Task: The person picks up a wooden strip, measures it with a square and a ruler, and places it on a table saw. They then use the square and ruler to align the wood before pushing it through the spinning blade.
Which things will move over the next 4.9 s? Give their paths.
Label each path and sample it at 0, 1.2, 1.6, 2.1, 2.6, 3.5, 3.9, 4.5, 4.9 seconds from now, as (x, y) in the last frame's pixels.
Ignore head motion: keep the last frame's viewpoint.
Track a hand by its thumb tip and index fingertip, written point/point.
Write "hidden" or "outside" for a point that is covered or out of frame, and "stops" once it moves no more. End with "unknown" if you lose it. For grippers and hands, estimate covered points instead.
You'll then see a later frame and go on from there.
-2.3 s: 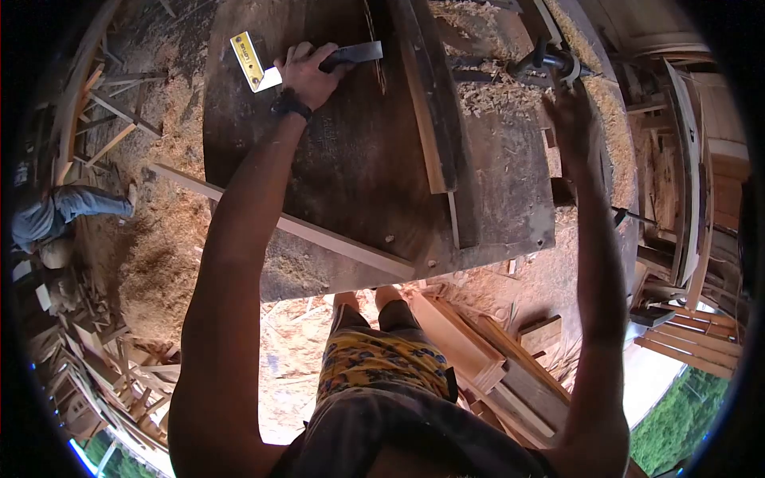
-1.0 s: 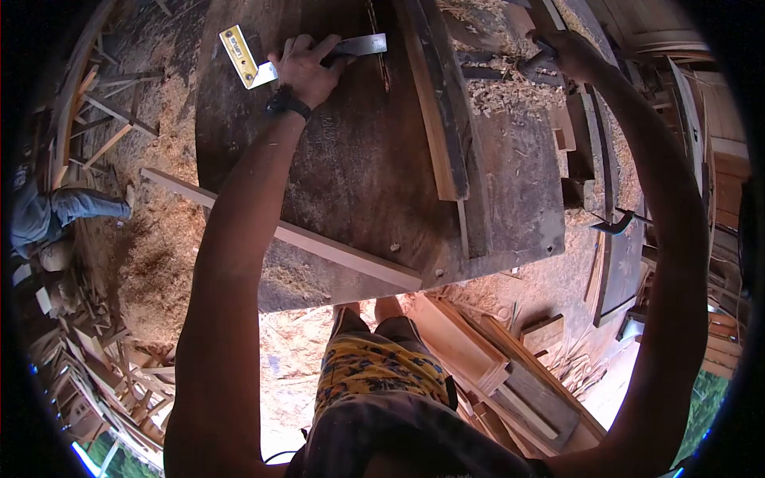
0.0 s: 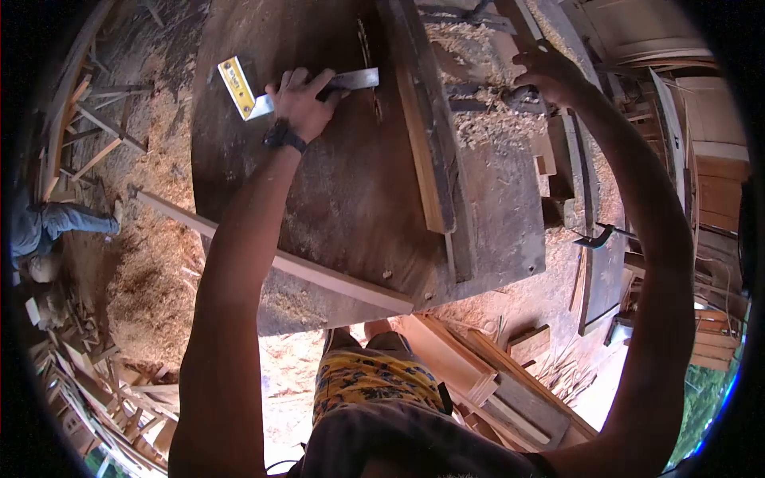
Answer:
long weathered wooden strip: (451, 137) (451, 137) (451, 137) (451, 137) (451, 137) (455, 55) (467, 48) (475, 68) (475, 68)
black metal clamp handle: (480, 7) outside outside outside outside outside stops
right hand: (538, 84)/(516, 76) outside outside outside (470, 4)/outside (446, 56)/(444, 31) (458, 41)/(465, 19) outside (527, 61)/(533, 53)

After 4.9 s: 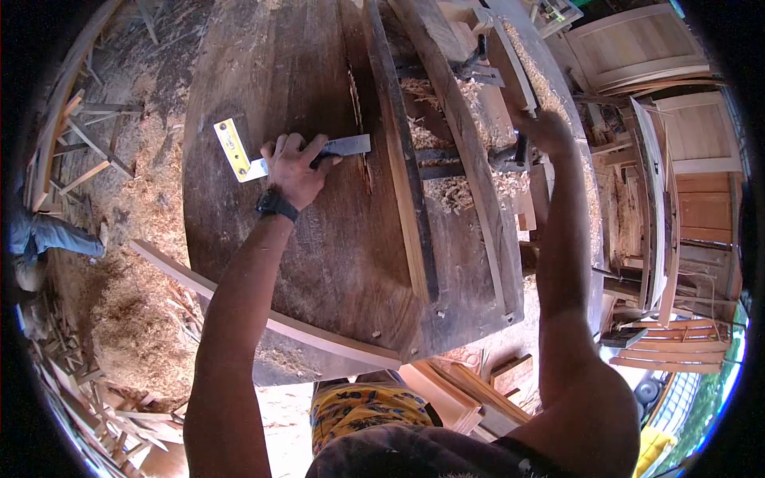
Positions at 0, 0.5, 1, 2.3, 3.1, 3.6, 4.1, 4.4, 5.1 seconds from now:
wooden saw fence with dark top edge: (402, 146) (402, 146) (402, 146) (402, 146) (402, 146) (386, 157) (385, 165) (384, 160) (390, 198)
long weathered wooden strip: (463, 125) (469, 148) (456, 136) (459, 88) (468, 125) (483, 170) stops
right hand: (515, 124)/(521, 114) (450, 89)/(440, 76) (429, 56)/(415, 56) (413, 17)/(406, 11) (413, 94)/(404, 82) (403, 74)/(393, 54) (399, 69)/(379, 64) (400, 48)/(377, 34) (417, 278)/(416, 226)

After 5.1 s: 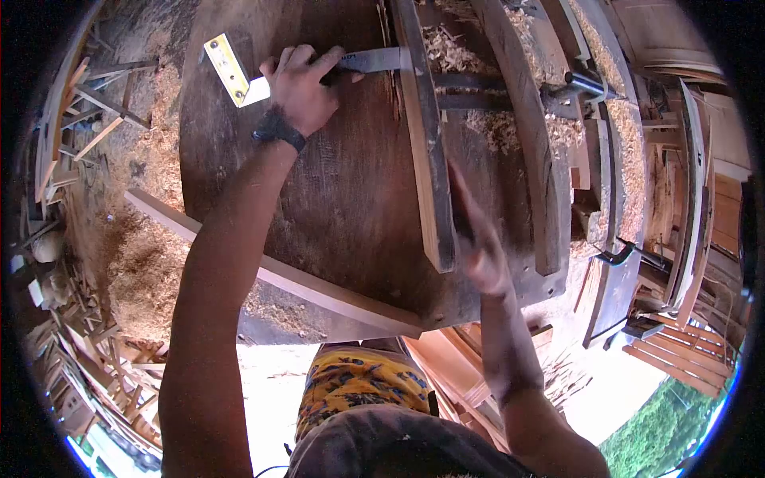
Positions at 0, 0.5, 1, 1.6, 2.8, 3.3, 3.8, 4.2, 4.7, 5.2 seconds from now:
try square with yellow handle: (258, 90) (257, 93) (258, 92) (256, 91) (257, 91) (257, 90) (255, 90) (253, 90) (252, 89) (252, 15)
wooden saw fence with dark top edge: (423, 119) (425, 146) (427, 145) (425, 142) (418, 80) stops
black metal clamp handle: (583, 82) (583, 82) (583, 82) (583, 82) (580, 83) (581, 87) (584, 92) (575, 83) (571, 86) (561, 91)
left hand: (346, 78)/(341, 52) (349, 78)/(340, 47) (352, 76)/(342, 47) (348, 78)/(339, 47) (350, 77)/(340, 49) (354, 78)/(338, 48) (340, 80)/(339, 54) (348, 76)/(340, 52) (351, 77)/(341, 54) outside
right hand: (456, 228)/(458, 156) (419, 233)/(439, 193) (415, 235)/(433, 202) (409, 240)/(435, 199) (581, 86)/(571, 70) (581, 84)/(580, 61) (572, 77)/(578, 75) (556, 88)/(562, 78) (554, 62)/(547, 48) (573, 42)/(583, 44)

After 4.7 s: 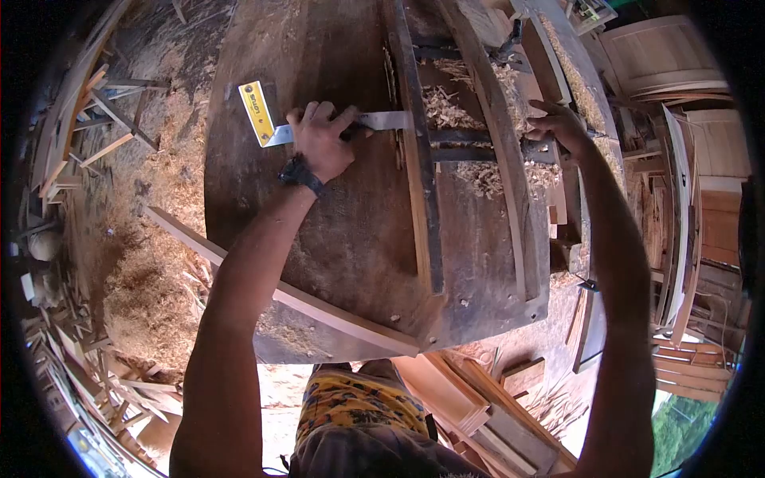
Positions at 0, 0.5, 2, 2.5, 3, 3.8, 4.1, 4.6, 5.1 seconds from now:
try square with yellow handle: (281, 135) (279, 64) hidden (286, 58) stops
black metal clamp handle: (546, 135) (538, 140) (538, 140) (538, 140) (538, 140) (538, 140) (533, 128) stops
left hand: (364, 132)/(357, 112) (353, 52)/(345, 34) unknown
right hand: (532, 115)/(527, 102) (549, 95)/(558, 95) unknown

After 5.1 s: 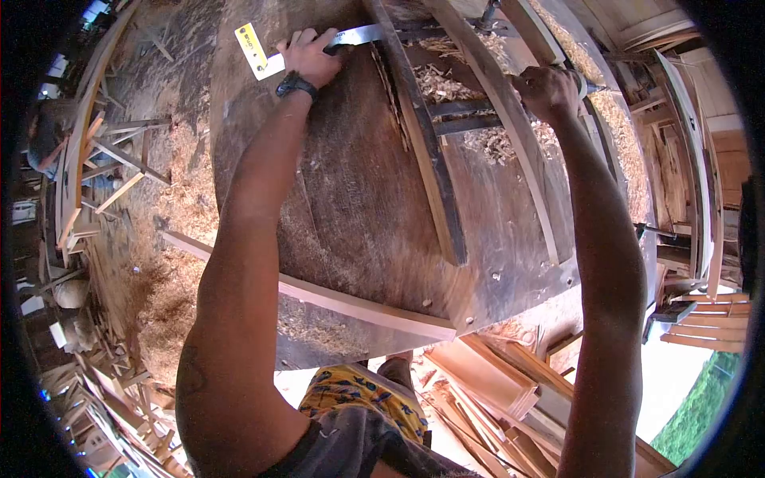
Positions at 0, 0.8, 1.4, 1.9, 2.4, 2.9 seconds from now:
try square with yellow handle: (274, 65) (265, 113) (252, 191) stops
black metal clamp handle: (533, 87) (535, 92) (555, 91) stops
left hand: (343, 49)/(338, 31) (319, 72)/(301, 53) (290, 132)/(266, 133) stops
right hand: (514, 77)/(526, 83) (515, 88)/(528, 90) (515, 13)/outside outside/(499, 11) outside/(484, 2) (498, 15)/(488, 4)

